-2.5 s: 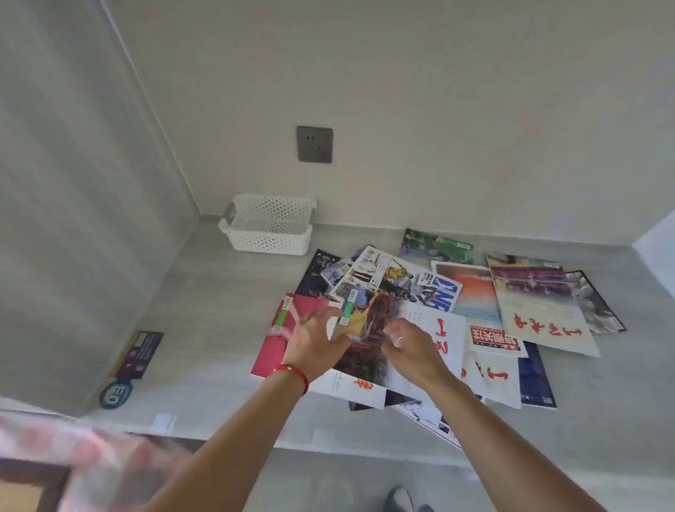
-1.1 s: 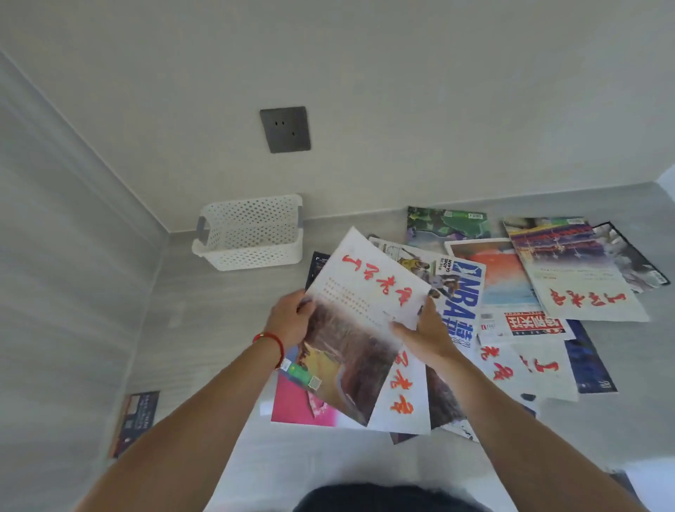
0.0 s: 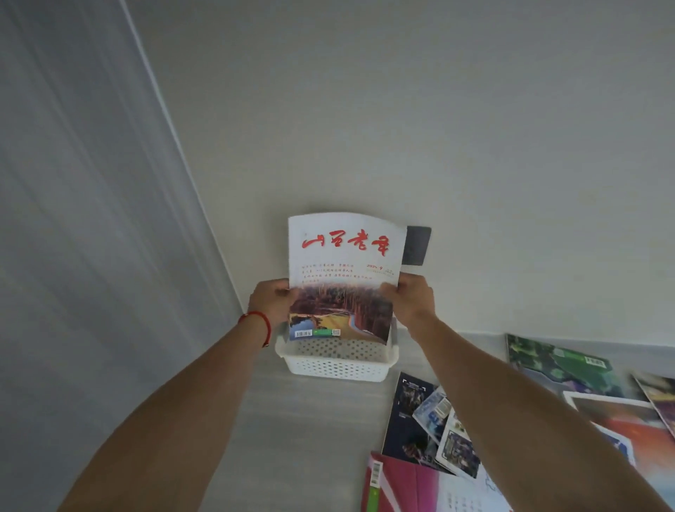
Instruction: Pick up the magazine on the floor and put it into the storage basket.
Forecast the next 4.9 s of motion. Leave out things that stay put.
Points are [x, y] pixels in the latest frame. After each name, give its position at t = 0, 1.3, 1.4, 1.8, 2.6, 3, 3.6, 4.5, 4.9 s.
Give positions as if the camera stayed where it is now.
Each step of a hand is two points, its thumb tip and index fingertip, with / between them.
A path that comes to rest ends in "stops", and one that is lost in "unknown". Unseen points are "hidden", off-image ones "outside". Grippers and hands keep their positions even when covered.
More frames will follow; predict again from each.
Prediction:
white NBA magazine: [469, 454] [469, 454] [469, 454] [535, 448] outside outside outside [348, 270] [345, 284]
left hand: [299, 292]/[302, 295] [301, 289]/[289, 284] [298, 299]/[294, 289] [447, 456]/[448, 427] outside outside/[433, 481] outside [284, 279]/[284, 274] [293, 293]/[293, 291]
right hand: [386, 285]/[382, 282] [395, 293]/[401, 292] [411, 309]/[413, 305] [540, 456]/[534, 442] outside/[547, 498] outside/[534, 491] outside [400, 273]/[396, 285] [389, 293]/[385, 303]

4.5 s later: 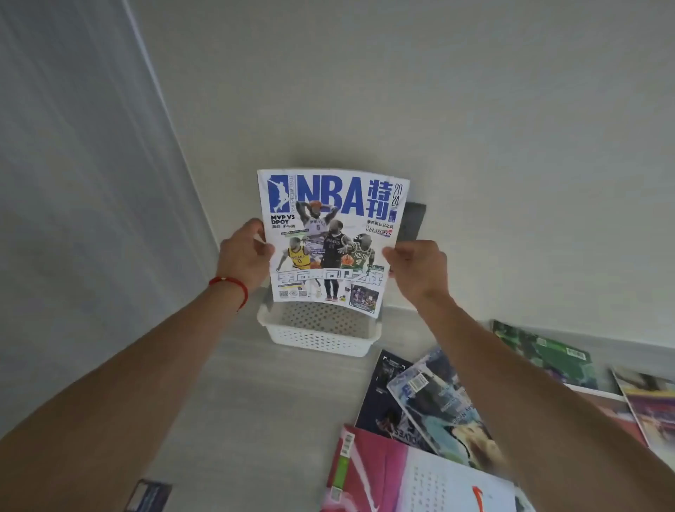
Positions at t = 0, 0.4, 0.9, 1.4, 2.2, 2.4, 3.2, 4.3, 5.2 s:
white NBA magazine: [331, 241] [330, 256] [331, 251] [331, 253] [338, 285] [338, 285] [338, 285] [338, 285] hidden
pink and white magazine: [411, 480] [411, 480] [411, 480] [411, 480] [411, 480] outside [392, 458] [327, 236] [330, 255]
left hand: [268, 246]/[269, 241] [280, 263]/[279, 261] [283, 253]/[280, 253] [290, 252]/[285, 254] [349, 461]/[368, 435] [393, 477]/[404, 442] [342, 405]/[343, 405] [279, 254]/[277, 248] [282, 260]/[282, 260]
right hand: [389, 249]/[384, 262] [378, 270]/[372, 279] [381, 260]/[379, 268] [378, 264]/[377, 266] [420, 442]/[412, 415] [439, 503]/[425, 465] [449, 444]/[471, 431] [378, 248]/[372, 249] [368, 269]/[380, 268]

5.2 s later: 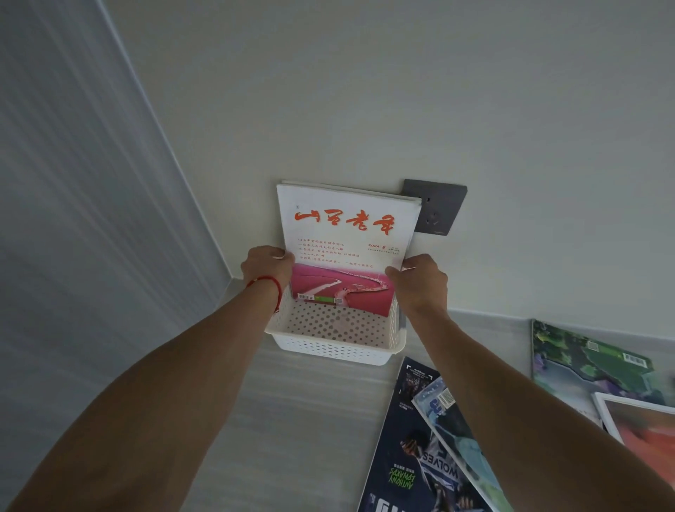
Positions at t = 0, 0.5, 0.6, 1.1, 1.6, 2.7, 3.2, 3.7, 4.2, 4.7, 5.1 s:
white magazine with purple night scene cover: outside outside outside outside outside outside [408, 402] [345, 236] [343, 259] [341, 255] [342, 254]
left hand: [288, 255]/[287, 255] [328, 321]/[336, 311] [383, 357]/[391, 345] outside/[611, 498] outside [572, 442]/[562, 451] [330, 386]/[342, 374] [276, 255]/[282, 256] [287, 262]/[287, 256] [286, 259]/[286, 258] [288, 272]/[285, 254]
right hand: [389, 265]/[403, 263] [450, 324]/[456, 320] [497, 367]/[496, 373] outside outside outside [471, 407]/[464, 391] [426, 266]/[409, 274] [408, 286]/[397, 289] [393, 274]/[399, 264] [382, 287]/[407, 265]

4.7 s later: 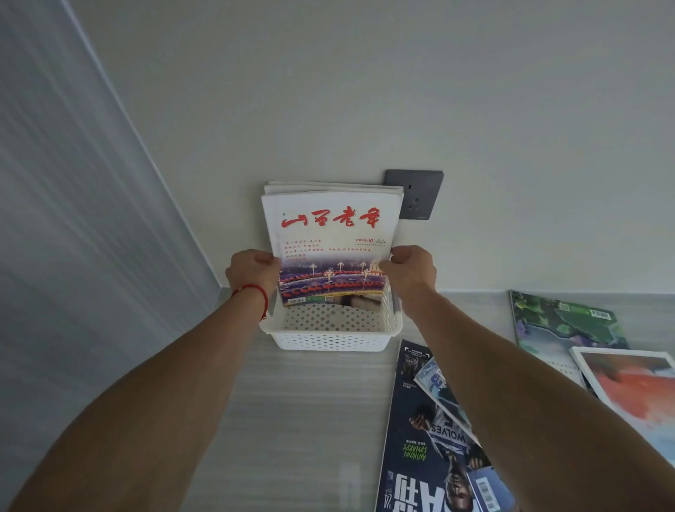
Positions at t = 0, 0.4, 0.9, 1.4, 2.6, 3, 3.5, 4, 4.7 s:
dark blue NBA magazine: [427, 443] [427, 443] [427, 443] [444, 457] [395, 488] [388, 436] [374, 406] [335, 233] [330, 253]
left hand: [277, 260]/[278, 259] [282, 272]/[277, 255] [402, 412]/[405, 384] [432, 467]/[398, 432] [348, 439]/[338, 408] [338, 482]/[338, 484] [354, 394]/[351, 350] [286, 227]/[277, 217] [285, 247]/[279, 249]
right hand: [383, 262]/[388, 252] [375, 274]/[395, 251] [516, 393]/[507, 375] outside/[570, 465] [404, 427]/[383, 414] [417, 399]/[403, 389] [426, 377]/[414, 353] [398, 232]/[404, 231] [385, 249]/[383, 258]

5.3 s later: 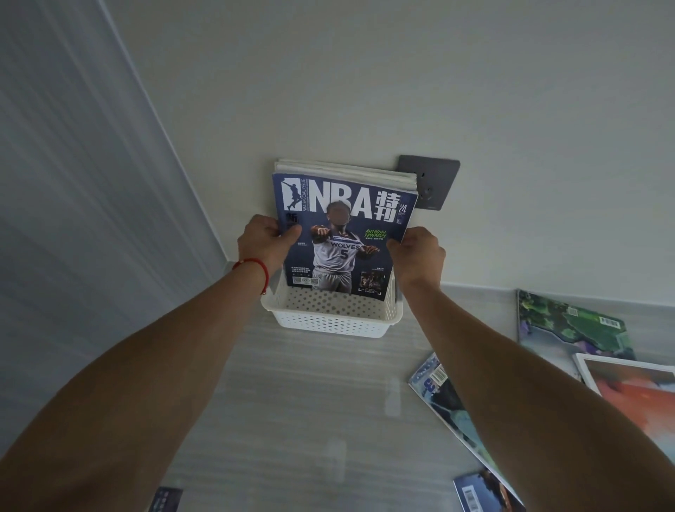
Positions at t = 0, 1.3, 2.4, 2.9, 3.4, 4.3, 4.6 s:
white magazine with autumn forest cover: [485, 494] [485, 494] outside [471, 390] [345, 212] [342, 237] [341, 233]
left hand: [299, 226]/[278, 227] outside/[574, 471] outside [422, 429]/[431, 403] [280, 251]/[276, 251] [287, 248]/[288, 259] [286, 258]/[275, 249]
right hand: [393, 239]/[396, 240] outside/[664, 465] outside [621, 434]/[569, 397] [405, 235]/[401, 229] [396, 241]/[396, 255] [412, 254]/[402, 269]

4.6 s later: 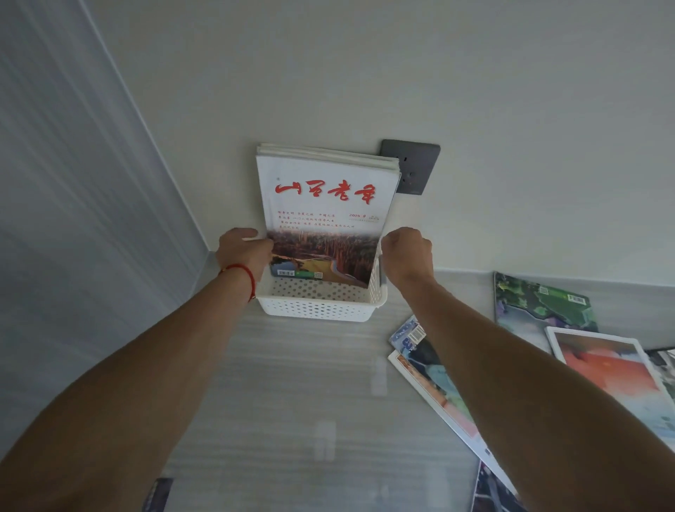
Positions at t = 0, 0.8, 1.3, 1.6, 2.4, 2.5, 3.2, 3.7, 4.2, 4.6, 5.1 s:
white magazine with green landscape cover: [629, 505] [629, 505] [648, 506] [667, 484] outside [574, 486] [417, 337] [333, 208] [321, 224] stops
left hand: [270, 245]/[258, 237] outside/[590, 496] [615, 501]/[595, 477] [605, 459]/[616, 475] [638, 489]/[659, 469] [597, 440]/[596, 420] [349, 340]/[350, 327] [258, 203]/[260, 189] [262, 220]/[261, 215] [271, 220]/[265, 216] [271, 253]/[257, 240]
right hand: [395, 238]/[386, 253] outside/[642, 509] outside outside [659, 450]/[635, 380] [612, 435]/[579, 379] [463, 301]/[448, 282] [396, 201]/[393, 204] [373, 216]/[371, 218] [375, 219]/[373, 227] [395, 261]/[399, 251]

